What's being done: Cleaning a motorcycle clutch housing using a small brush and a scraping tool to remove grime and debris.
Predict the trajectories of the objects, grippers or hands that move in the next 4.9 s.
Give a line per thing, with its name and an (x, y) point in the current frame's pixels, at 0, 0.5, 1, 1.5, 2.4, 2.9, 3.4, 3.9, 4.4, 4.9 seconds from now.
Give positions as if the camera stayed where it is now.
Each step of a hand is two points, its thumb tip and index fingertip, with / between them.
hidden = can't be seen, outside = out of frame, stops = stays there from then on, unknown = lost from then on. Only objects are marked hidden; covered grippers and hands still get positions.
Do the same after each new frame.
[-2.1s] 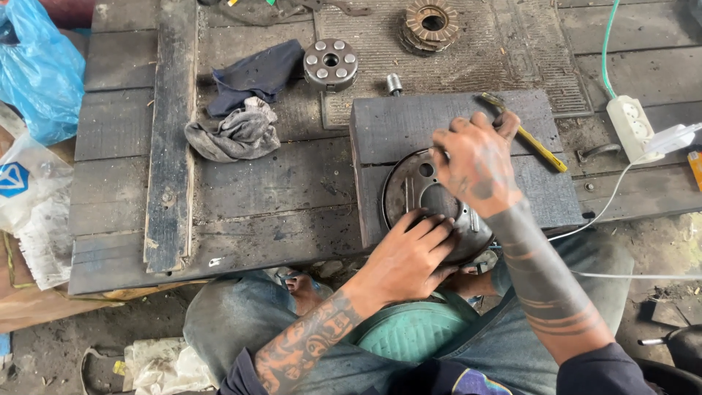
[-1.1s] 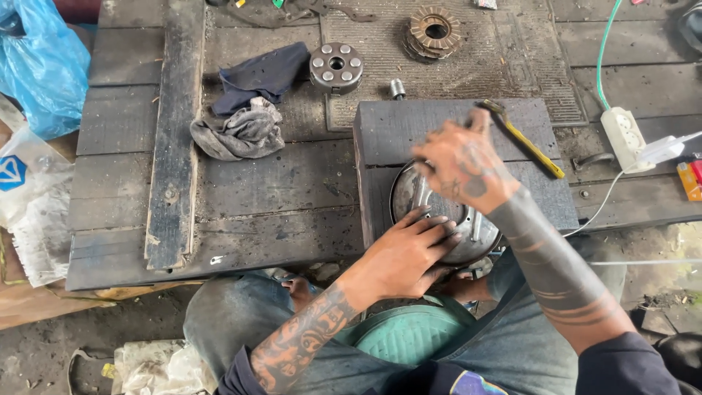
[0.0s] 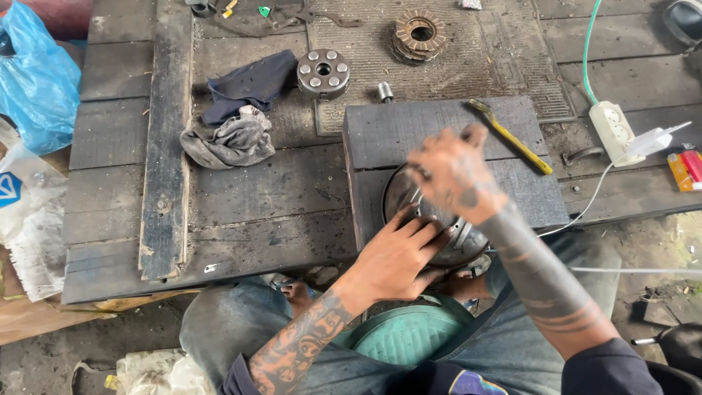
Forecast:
left hand: (443, 271)/(447, 235) (437, 272)/(444, 238) (435, 273)/(446, 237) (443, 280)/(452, 231) (437, 275)/(440, 236) (445, 281)/(439, 246) (439, 276)/(437, 243) (432, 284)/(439, 239) (438, 272)/(443, 236) (446, 271)/(448, 232)
right hand: (413, 173)/(415, 172) (413, 184)/(415, 181) (405, 179)/(409, 183) (432, 166)/(430, 161) (425, 165)/(426, 164) (414, 186)/(408, 182) (406, 192)/(410, 189) (440, 170)/(437, 164) (407, 180)/(407, 177) (438, 154)/(441, 157)

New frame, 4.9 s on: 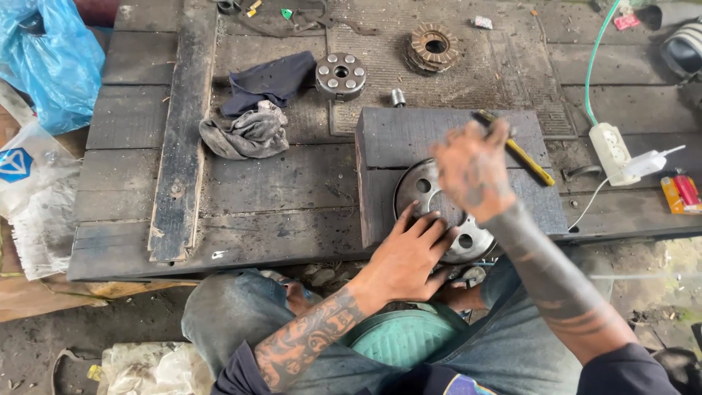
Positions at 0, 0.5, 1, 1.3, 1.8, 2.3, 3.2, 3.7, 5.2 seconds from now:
left hand: (449, 270)/(454, 233) (444, 274)/(446, 234) (450, 278)/(450, 235) (450, 276)/(449, 236) (446, 278)/(447, 238) (437, 279)/(443, 239) (456, 268)/(453, 240) (447, 270)/(451, 242) (436, 276)/(447, 241)
right hand: (447, 158)/(449, 162) (439, 164)/(444, 162) (425, 177)/(429, 172) (437, 171)/(441, 165) (423, 186)/(422, 180) (419, 195)/(410, 188) (420, 180)/(416, 174) (442, 174)/(435, 173) (426, 175)/(426, 184)

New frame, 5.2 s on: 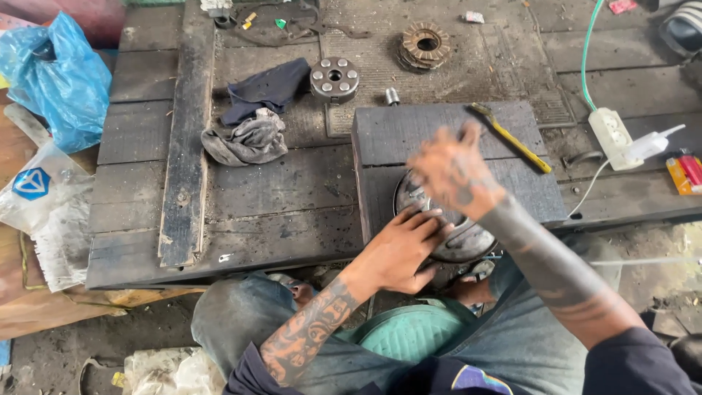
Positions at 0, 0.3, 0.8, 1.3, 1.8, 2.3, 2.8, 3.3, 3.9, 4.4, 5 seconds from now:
round metal clutch housing plate: (445, 212) (446, 214) (447, 211) (443, 214) (445, 210) (444, 215) (441, 212) (440, 214) (441, 210) (441, 208) (351, 151)
thin scraping tool with black handle: hidden hidden hidden hidden hidden hidden hidden hidden hidden (521, 153) (530, 165)
left hand: (437, 268)/(446, 233) (439, 273)/(446, 232) (439, 272)/(442, 234) (446, 274)/(441, 233) (436, 270)/(444, 226) (442, 276)/(441, 234) (431, 274)/(442, 223) (434, 274)/(445, 231) (440, 266)/(441, 224) (421, 247)/(441, 220) (328, 160)/(321, 168)
right hand: (422, 169)/(423, 178) (438, 164)/(433, 163) (414, 186)/(412, 184) (419, 194)/(414, 186) (446, 160)/(438, 158) (437, 165)/(435, 159) (407, 192)/(406, 188) (412, 187)/(408, 186) (411, 192)/(407, 188) (507, 147)/(509, 147) (517, 158)/(520, 161)

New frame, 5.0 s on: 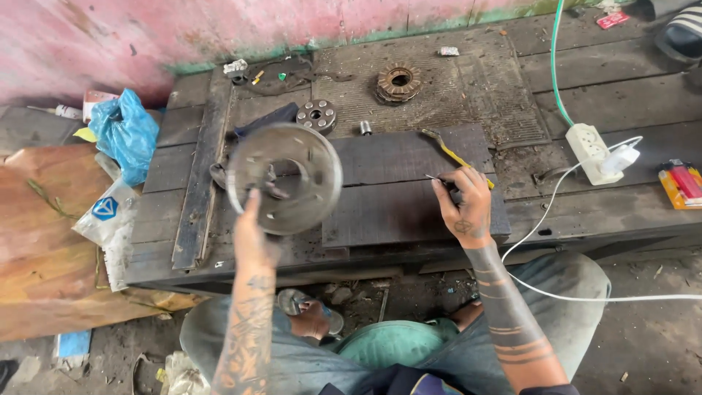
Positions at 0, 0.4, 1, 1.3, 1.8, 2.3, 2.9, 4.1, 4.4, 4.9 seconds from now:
round metal clutch housing plate: (284, 179) (317, 203) (323, 156) (342, 207) (342, 219) (325, 226) (328, 224) (310, 183) (300, 132) (368, 213)
thin scraping tool with black handle: (448, 184) (448, 182) (446, 183) (445, 184) (446, 182) (447, 182) (449, 182) (461, 181) (469, 180) (470, 179)
left hand: (254, 187)/(267, 193) (303, 207)/(294, 213) (294, 182)/(303, 175) (322, 217)/(308, 208) (317, 226)/(316, 216) (303, 230)/(298, 222) (308, 236)/(300, 226) (305, 202)/(285, 193) (273, 166)/(288, 152) (359, 222)/(338, 214)
right hand: (435, 179)/(438, 182) (437, 178)/(439, 181) (437, 179)/(439, 179) (433, 180)/(440, 182) (435, 178)/(440, 182) (436, 177)/(440, 179) (437, 177)/(441, 181) (452, 173)/(451, 175) (466, 174)/(462, 170) (464, 173)/(460, 168)

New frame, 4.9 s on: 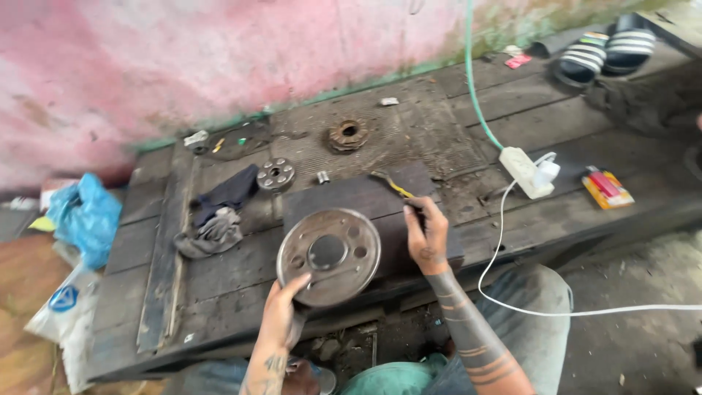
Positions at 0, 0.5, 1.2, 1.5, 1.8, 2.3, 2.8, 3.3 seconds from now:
round metal clutch housing plate: (328, 257) (299, 251) (345, 247) (344, 244) (335, 239) stops
thin scraping tool with black handle: (416, 211) (426, 208) (416, 202) (401, 202) (392, 209) (399, 253) (391, 238) hidden
left hand: (318, 267)/(301, 262) (292, 281)/(292, 266) (339, 302)/(352, 254) (350, 295)/(336, 249) (359, 282)/(332, 226) (372, 287)/(345, 228) (374, 283)/(356, 227) (371, 276)/(353, 228)
right hand: (409, 206)/(405, 202) (419, 206)/(416, 203) (414, 207)/(415, 200) (401, 207)/(398, 201) (394, 211)/(390, 203) (403, 260)/(400, 254) (399, 257)/(391, 237) (385, 239)/(382, 233)

